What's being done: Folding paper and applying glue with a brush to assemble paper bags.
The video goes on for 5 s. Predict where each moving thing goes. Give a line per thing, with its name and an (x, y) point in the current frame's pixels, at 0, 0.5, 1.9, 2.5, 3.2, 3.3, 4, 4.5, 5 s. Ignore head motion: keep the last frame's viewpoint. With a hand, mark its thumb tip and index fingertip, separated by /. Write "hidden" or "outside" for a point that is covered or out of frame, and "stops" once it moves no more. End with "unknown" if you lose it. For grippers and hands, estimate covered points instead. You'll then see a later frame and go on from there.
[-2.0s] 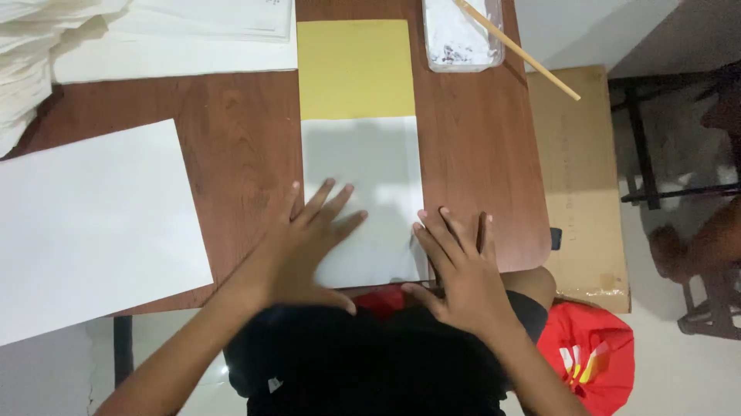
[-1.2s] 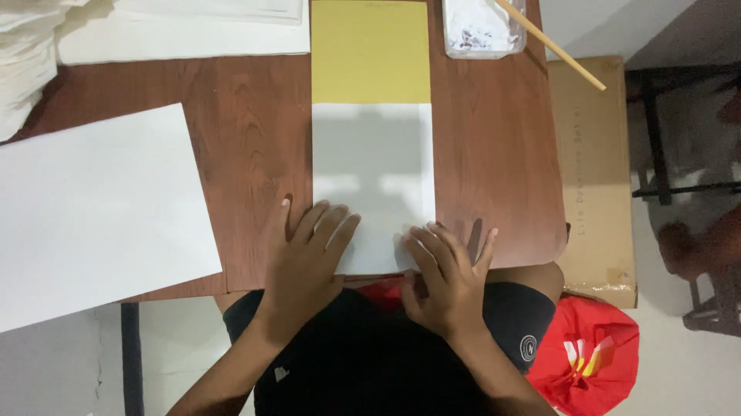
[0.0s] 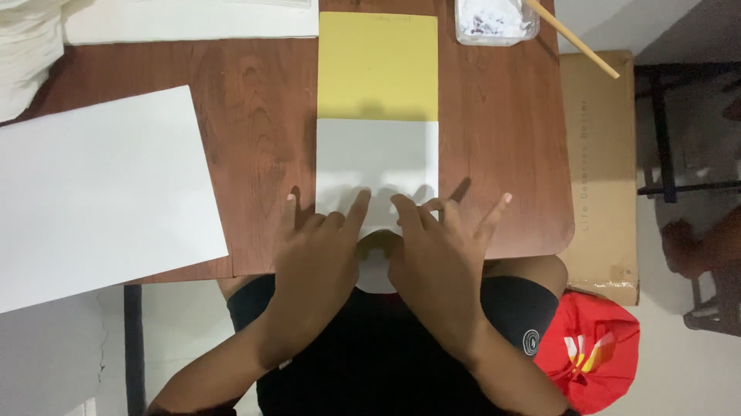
white paper bag with yellow card insert: (377, 162) (374, 165) (379, 158) (381, 155) (379, 150) (380, 148) (382, 133) (376, 123) (376, 123)
wooden glue brush: (556, 24) (556, 24) (556, 24) (556, 24) (556, 24) (556, 24) (556, 24) (556, 24) (545, 4)
left hand: (332, 235)/(365, 192) (358, 229)/(380, 210) (367, 197)/(359, 199) (365, 192)/(362, 184) (373, 249)/(375, 183) (373, 248)/(374, 179) (369, 214)/(379, 158) (358, 185)/(382, 150) (355, 170)/(377, 149)
right hand: (413, 237)/(396, 203) (400, 234)/(397, 205) (394, 198)/(398, 207) (391, 187)/(402, 196) (392, 247)/(389, 207) (391, 251)/(390, 202) (399, 218)/(398, 183) (426, 198)/(437, 150) (576, 16)/(573, 8)

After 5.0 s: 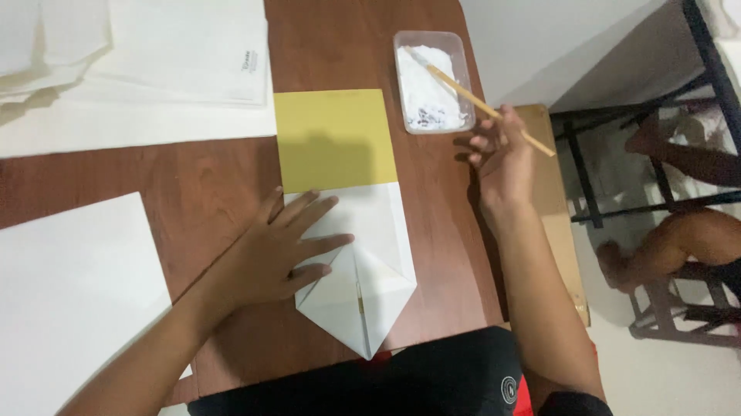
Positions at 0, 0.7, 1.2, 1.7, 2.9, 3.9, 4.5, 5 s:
wooden glue brush: (480, 104) (546, 63) (521, 117) (445, 298) (429, 315) (423, 333) (437, 338) (439, 331)
left hand: (329, 266)/(348, 241) (330, 272)/(349, 241) (327, 282)/(345, 241) (328, 298)/(344, 243) stops
right hand: (507, 116)/(503, 104) (554, 51)/(540, 59) (600, 133)/(608, 113) (505, 296)/(496, 283) (463, 304)/(464, 300) (472, 339)/(463, 322) (473, 349)/(465, 338) (458, 308)/(456, 332)

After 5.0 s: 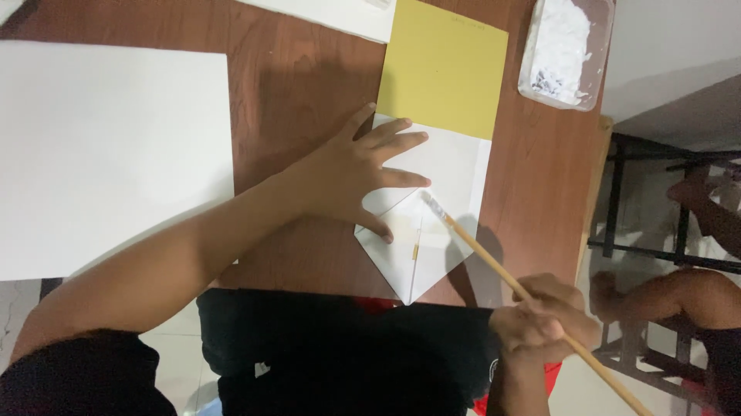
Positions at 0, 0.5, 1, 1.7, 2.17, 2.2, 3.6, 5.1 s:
wooden glue brush: (533, 304) (542, 307) (591, 281) (568, 271) (562, 282) (563, 287) (482, 319) (624, 111)
right hand: (540, 288)/(521, 309) (568, 323)/(547, 304) (646, 302)/(625, 282) (611, 276)/(588, 285) (608, 288)/(579, 296) (607, 291)/(577, 297) (489, 329)/(483, 329) (608, 123)/(617, 126)

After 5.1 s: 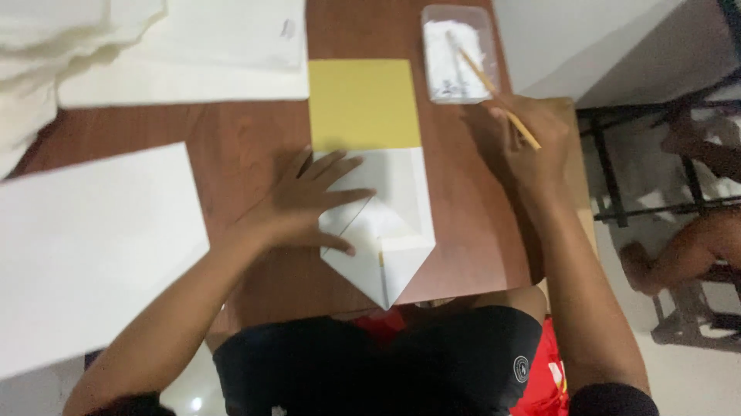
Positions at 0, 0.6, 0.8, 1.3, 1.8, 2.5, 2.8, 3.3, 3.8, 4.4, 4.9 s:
wooden glue brush: (492, 90) (478, 100) stops
left hand: (355, 257)/(369, 196) (351, 233)/(351, 215) (352, 232)/(345, 224) (352, 220)/(336, 222) (348, 229)/(341, 227) (346, 228)/(345, 225) (346, 228)/(348, 224) (345, 228)/(350, 224) (345, 229)/(347, 232) (348, 229)/(345, 227) (339, 234)/(343, 237)
right hand: (486, 103)/(493, 103) (567, 180)/(565, 168) (430, 237)/(426, 227) (403, 231)/(398, 212) (400, 228)/(398, 220) (399, 231)/(393, 223) (397, 226)/(391, 219) (397, 224)/(391, 211) (390, 233)/(391, 223) (396, 229)/(389, 230) (400, 233)/(389, 237)

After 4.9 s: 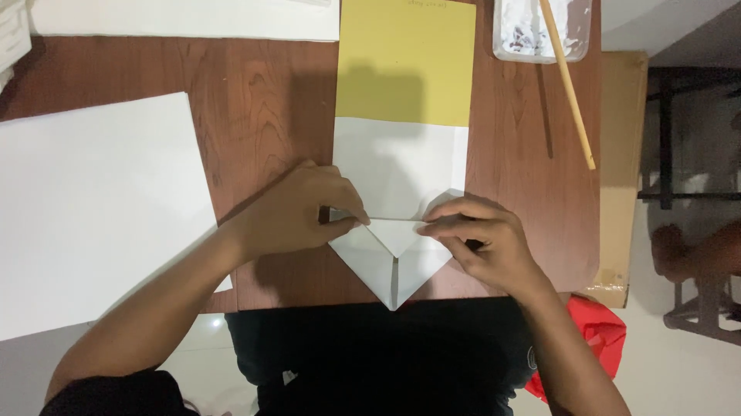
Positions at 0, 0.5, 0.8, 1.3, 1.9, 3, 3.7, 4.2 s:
wooden glue brush: (565, 75) (565, 75) (565, 75) (565, 75) (565, 75) (565, 75) (565, 75) outside
left hand: (359, 224)/(364, 227) (383, 230)/(363, 227) (385, 238)/(364, 225) (391, 255)/(372, 223) (391, 249)/(373, 221) (367, 231)/(356, 229) (370, 251)/(377, 247) (351, 270)/(381, 238)
right hand: (432, 229)/(418, 234) (426, 227)/(425, 230) (420, 224)/(441, 219) (419, 229)/(429, 215) (412, 241)/(432, 210) (403, 257)/(430, 214) (566, 157)/(594, 131) outside

